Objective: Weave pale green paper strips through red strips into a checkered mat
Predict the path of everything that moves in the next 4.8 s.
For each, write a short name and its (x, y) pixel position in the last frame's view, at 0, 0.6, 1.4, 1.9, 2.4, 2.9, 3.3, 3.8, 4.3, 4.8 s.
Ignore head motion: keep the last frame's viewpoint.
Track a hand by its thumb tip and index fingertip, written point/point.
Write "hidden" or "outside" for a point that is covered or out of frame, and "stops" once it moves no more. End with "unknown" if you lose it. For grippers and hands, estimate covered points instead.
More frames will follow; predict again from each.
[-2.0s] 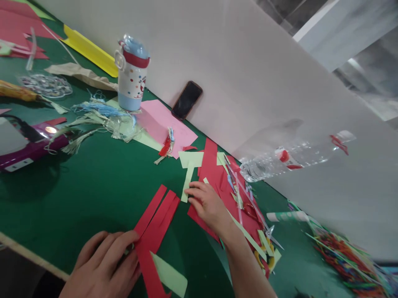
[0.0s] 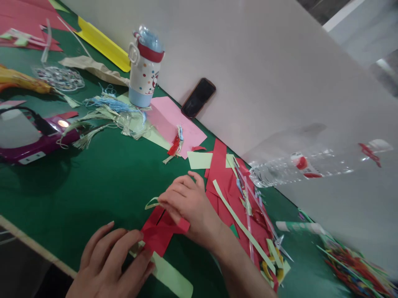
pale green paper strip: (153, 203) (151, 210) (170, 189) (189, 183) (174, 169) (180, 177) (180, 177) (180, 177) (177, 174) (169, 182)
red paper strips woven into a mat: (159, 233) (157, 234) (160, 226) (163, 224) (159, 227) (159, 229) (164, 227) stops
left hand: (145, 255)/(149, 251) (147, 257)/(149, 256) (139, 245)/(152, 241) (147, 236)/(155, 215) (145, 235)/(150, 206) (147, 238)/(153, 223) (147, 240)/(151, 234) (148, 237)/(152, 235) (148, 238)/(154, 232) (149, 238)/(155, 232)
right hand: (163, 202)/(158, 206) (168, 210)/(158, 209) (179, 186)/(173, 188) (196, 175)/(192, 173) (166, 200)/(163, 190) (170, 219)/(174, 224) (187, 188)/(177, 187) (174, 186)/(173, 178) (183, 178)/(179, 170) (180, 188)/(173, 184)

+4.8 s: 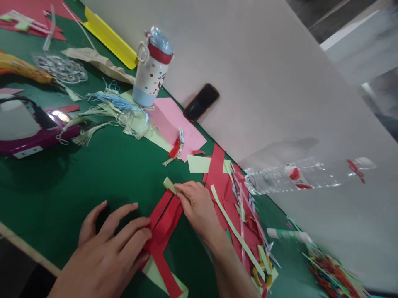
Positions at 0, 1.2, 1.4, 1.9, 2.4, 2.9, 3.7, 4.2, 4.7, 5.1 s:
pale green paper strip: (171, 186) (167, 201) (168, 202) (169, 199) (163, 210) (166, 205) (161, 222) (168, 205) (169, 205) (160, 200)
red paper strips woven into a mat: (161, 228) (159, 231) (160, 232) (160, 232) (160, 235) (159, 236) (163, 233) (160, 236) (158, 234) (155, 236)
left hand: (148, 242)/(153, 237) (148, 243)/(151, 235) (147, 243)/(151, 236) (145, 245)/(149, 238) (147, 241)/(150, 234) (147, 243)/(149, 233) (149, 244)/(149, 232) (140, 244)/(148, 233) (143, 243)/(149, 233) (145, 244)/(146, 229)
right hand: (179, 192)/(173, 187) (189, 202)/(179, 187) (194, 202)/(185, 189) (191, 199)/(187, 203) (187, 207)/(181, 212) (198, 204)/(190, 192) (197, 225)/(190, 214) (189, 217)/(188, 203) (194, 215)/(191, 204) (157, 223)/(158, 195)

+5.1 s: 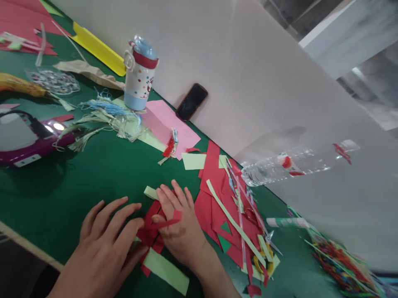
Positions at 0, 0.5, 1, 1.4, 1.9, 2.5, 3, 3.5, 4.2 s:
pale green paper strip: (152, 194) (164, 197) (164, 197) (165, 187) (167, 193) (166, 213) (149, 206) (163, 219) (164, 215)
red paper strips woven into a mat: (152, 230) (156, 229) (159, 228) (160, 226) (156, 228) (153, 234) stops
left hand: (143, 238)/(143, 224) (145, 240)/(144, 228) (135, 242)/(150, 236) (135, 241)/(153, 237) (141, 250)/(150, 235) (133, 246)/(149, 234) (143, 237)/(148, 213) (142, 239)/(149, 207) (142, 239)/(151, 213)
right hand: (153, 218)/(153, 192) (186, 210)/(186, 195) (185, 206)/(183, 205) (187, 193)/(184, 196) (185, 213)/(185, 196) (189, 220)/(185, 206) (163, 229)/(153, 221) (182, 223)/(178, 221) (171, 238)/(162, 226)

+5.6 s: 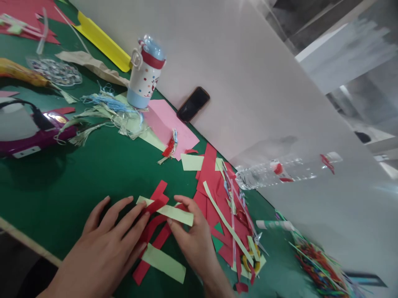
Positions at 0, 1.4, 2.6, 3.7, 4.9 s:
pale green paper strip: (168, 211) (145, 202) (135, 224) (158, 236) (156, 239)
left hand: (142, 237)/(152, 217) (141, 238)/(152, 210) (141, 238)/(144, 211) (140, 238)/(147, 207) (139, 237)/(148, 209)
right hand: (170, 216)/(172, 199) (166, 214)/(164, 216) (159, 229)/(159, 231) (157, 241)/(161, 237) (160, 263)/(153, 247)

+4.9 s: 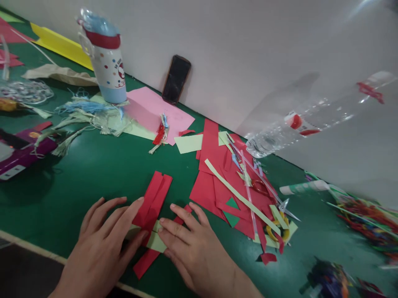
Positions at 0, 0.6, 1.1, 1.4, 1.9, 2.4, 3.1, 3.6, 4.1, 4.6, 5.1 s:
pale green paper strip: (157, 226) (160, 228) (159, 229) (161, 228) (171, 234) (152, 238) (172, 232) (171, 231) (170, 230) (169, 229) (166, 228)
red paper strips woven into a mat: (150, 219) (151, 225) (152, 224) (153, 224) (154, 223) (151, 225) (154, 222) (151, 226) (150, 230) (151, 232) (149, 237)
left hand: (141, 227)/(142, 199) (136, 236)/(145, 225) (131, 250)/(153, 235) (142, 251)/(153, 234) (148, 231)/(151, 221) (145, 233)/(154, 220) (139, 239)/(153, 232) (143, 238)/(151, 231) (136, 242)/(152, 220) (138, 240)/(156, 228) (141, 235)/(155, 226)
right hand: (165, 248)/(156, 234) (166, 250)/(157, 234) (166, 248)/(157, 235) (169, 246)/(160, 236) (174, 187)/(170, 180) (165, 262)/(157, 265) (172, 195)/(168, 189) (171, 206)/(166, 207) (157, 227)/(154, 224) (172, 240)/(178, 232) (176, 222)/(174, 228)

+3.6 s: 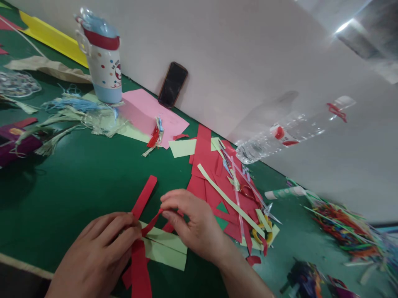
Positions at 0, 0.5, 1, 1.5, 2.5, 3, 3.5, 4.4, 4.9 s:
pale green paper strip: (162, 236) (161, 235) (160, 234) (157, 233) (150, 218) (148, 222) (129, 203) (126, 216) (158, 212)
red paper strips woven into a mat: (142, 232) (140, 235) (142, 238) (139, 242) (142, 233) (143, 237) (145, 233) stops
left hand: (133, 244)/(142, 237) (125, 249)/(143, 225) (127, 246)/(146, 234) (131, 241)/(145, 231) (130, 237)/(146, 229) (139, 237)/(145, 225) (136, 239)/(148, 218) (122, 242)/(148, 228) (133, 236)/(135, 208)
right hand: (164, 211)/(159, 211) (149, 232)/(145, 229) (162, 246)/(169, 236) (167, 227)/(166, 233) (150, 204)/(149, 198) (157, 186)/(147, 186) (162, 210)/(164, 216) (165, 194)/(166, 178) (176, 223)/(171, 193)

